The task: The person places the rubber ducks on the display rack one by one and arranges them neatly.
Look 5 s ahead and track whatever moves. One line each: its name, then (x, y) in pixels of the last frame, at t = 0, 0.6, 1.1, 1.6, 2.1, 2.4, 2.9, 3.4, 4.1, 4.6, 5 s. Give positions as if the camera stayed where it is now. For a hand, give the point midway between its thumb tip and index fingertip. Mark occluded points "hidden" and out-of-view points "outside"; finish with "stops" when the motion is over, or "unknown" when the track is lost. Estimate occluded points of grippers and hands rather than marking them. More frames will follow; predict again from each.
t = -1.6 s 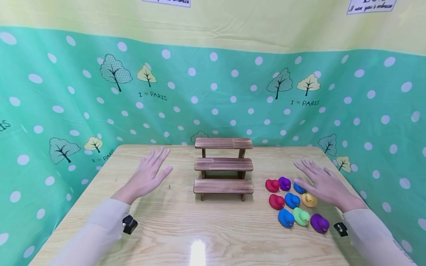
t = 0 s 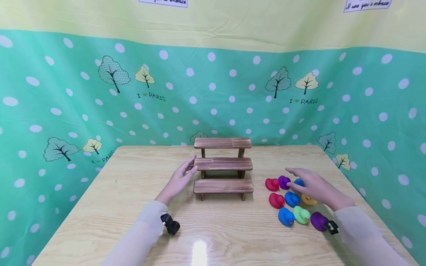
red rubber duck: (272, 185) (272, 185) (272, 185) (272, 183) (272, 183) (273, 183) (272, 176) (274, 168) (266, 158) (243, 149) (225, 144)
right hand: (286, 179) (275, 180) (270, 182) (269, 185) (269, 186) (269, 184) (270, 178) (271, 170) (262, 160) (238, 151) (221, 145)

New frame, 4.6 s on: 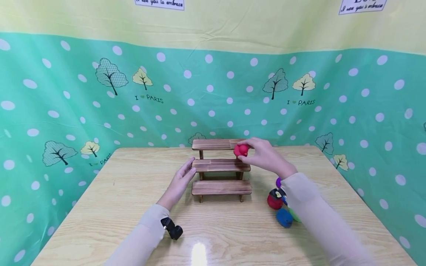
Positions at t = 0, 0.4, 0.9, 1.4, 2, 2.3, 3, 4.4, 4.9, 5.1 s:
red rubber duck: (241, 150) (223, 145) (208, 142) (205, 141) stops
right hand: (236, 152) (219, 146) (203, 142) (200, 141) (200, 141) (199, 140) (207, 142) (245, 158) (255, 172) (258, 180)

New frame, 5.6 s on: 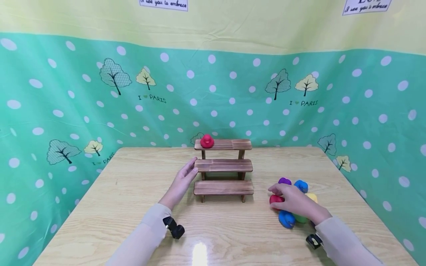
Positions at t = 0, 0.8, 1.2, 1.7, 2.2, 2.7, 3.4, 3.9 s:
red rubber duck: (276, 201) (277, 201) (276, 199) (274, 187) (269, 174) (263, 166) (245, 154) (233, 146)
right hand: (268, 199) (272, 204) (270, 201) (269, 188) (265, 175) (259, 167) (240, 155) (228, 146)

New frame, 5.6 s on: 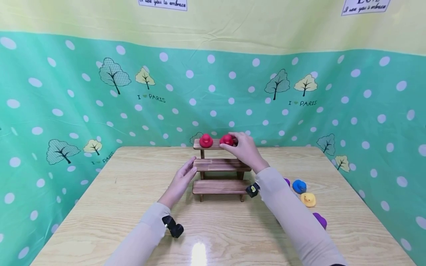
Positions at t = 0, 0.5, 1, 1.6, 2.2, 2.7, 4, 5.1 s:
right hand: (222, 140) (226, 142) (232, 145) (243, 154) (259, 167) (266, 187) (279, 222) (278, 223)

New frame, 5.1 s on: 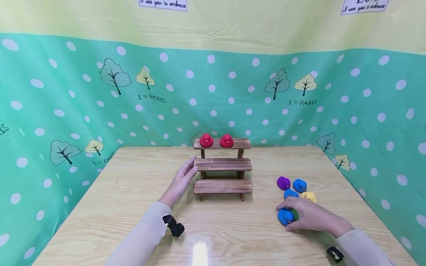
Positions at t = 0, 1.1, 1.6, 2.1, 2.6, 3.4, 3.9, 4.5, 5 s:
blue rubber duck: (285, 216) (282, 200) (274, 187) (266, 172) (256, 159) (247, 142) (243, 141) stops
right hand: (278, 222) (276, 203) (269, 189) (261, 173) (252, 161) (244, 143) (240, 141) (239, 140) (245, 142)

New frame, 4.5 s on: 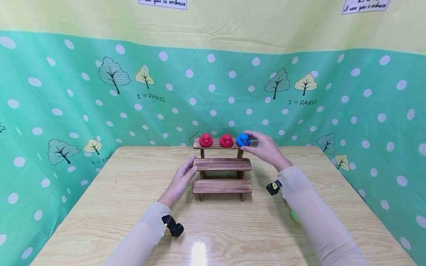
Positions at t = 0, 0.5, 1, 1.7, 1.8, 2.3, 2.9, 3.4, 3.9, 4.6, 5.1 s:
purple rubber duck: (282, 183) (282, 183) (282, 183) (282, 183) (282, 183) (282, 183) (282, 183) (283, 183) (285, 181) (278, 174) (267, 170)
right hand: (239, 140) (245, 142) (252, 149) (266, 159) (268, 161) (274, 173) (280, 182) (280, 184) (282, 181) (274, 173) (263, 169)

